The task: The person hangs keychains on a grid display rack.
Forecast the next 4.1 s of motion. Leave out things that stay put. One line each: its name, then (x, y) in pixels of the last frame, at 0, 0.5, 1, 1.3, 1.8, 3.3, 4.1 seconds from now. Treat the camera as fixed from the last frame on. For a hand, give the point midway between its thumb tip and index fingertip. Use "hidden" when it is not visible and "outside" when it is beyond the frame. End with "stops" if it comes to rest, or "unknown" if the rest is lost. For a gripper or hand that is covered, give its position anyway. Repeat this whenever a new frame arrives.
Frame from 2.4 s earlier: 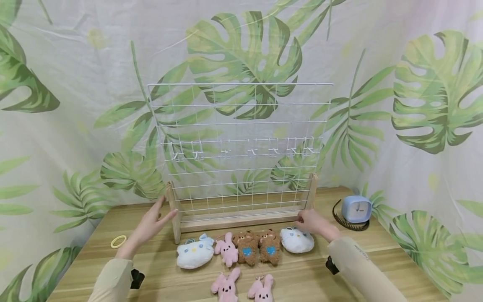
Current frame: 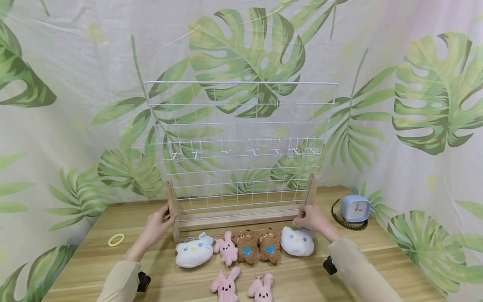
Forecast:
white cat plush keychain: (297, 242) (305, 226) (306, 219) (314, 202) (316, 181) (316, 183) (309, 181)
right hand: (291, 219) (301, 210) (304, 193) (308, 175) (311, 155) (312, 151) (308, 152)

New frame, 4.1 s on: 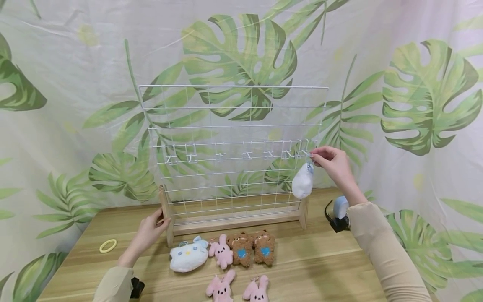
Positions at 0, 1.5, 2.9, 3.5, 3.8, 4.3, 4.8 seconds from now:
brown bear plush keychain: (265, 248) (265, 248) (265, 248) (266, 251) (267, 250) (271, 240) (277, 208)
right hand: (301, 154) (302, 159) (250, 228) (253, 231) (255, 229) (262, 222) (269, 190)

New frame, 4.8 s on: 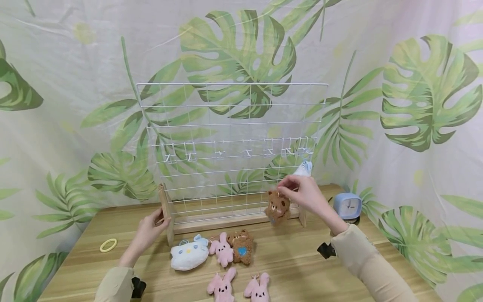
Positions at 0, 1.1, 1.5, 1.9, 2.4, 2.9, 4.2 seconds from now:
brown bear plush keychain: (277, 206) (289, 177) (287, 180) (284, 184) stops
right hand: (269, 188) (285, 154) (283, 158) (280, 162) (277, 164) (270, 179) (230, 230)

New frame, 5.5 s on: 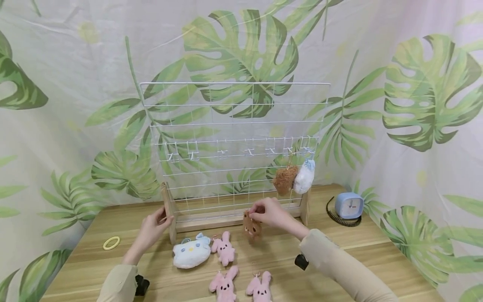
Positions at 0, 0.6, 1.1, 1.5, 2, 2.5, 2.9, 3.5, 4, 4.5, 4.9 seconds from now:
brown bear plush keychain: (252, 225) (259, 204) (269, 179) (273, 173) (273, 172) (270, 175) stops
right hand: (241, 215) (248, 188) (259, 160) (265, 149) (266, 151) (266, 152) (265, 155) (259, 175) (219, 222) (210, 231) (215, 231)

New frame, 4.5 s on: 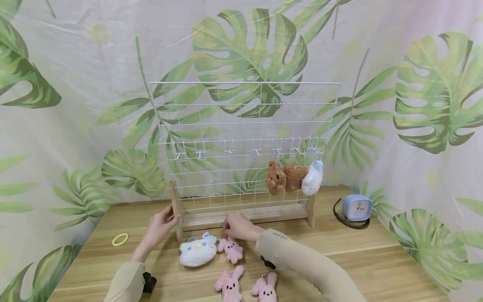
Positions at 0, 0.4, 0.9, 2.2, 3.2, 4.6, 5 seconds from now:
pink bunny plush keychain: (231, 248) (229, 250) (228, 251) (245, 221) (258, 180) stops
right hand: (216, 230) (221, 230) (221, 231) (241, 193) (253, 151) (214, 210) (190, 228)

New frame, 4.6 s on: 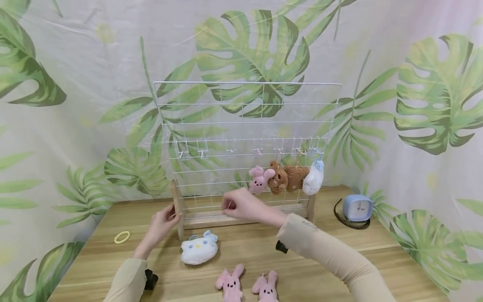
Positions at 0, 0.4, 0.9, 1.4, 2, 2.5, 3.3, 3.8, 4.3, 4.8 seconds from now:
white cat plush keychain: (199, 249) (199, 249) (199, 251) (199, 252) (200, 254) (200, 255) (203, 254) (220, 234) (224, 209) (228, 187)
right hand: (216, 209) (192, 226) (187, 234) (187, 235) (189, 235) (192, 235) (196, 227) (204, 216) (214, 184) (221, 159)

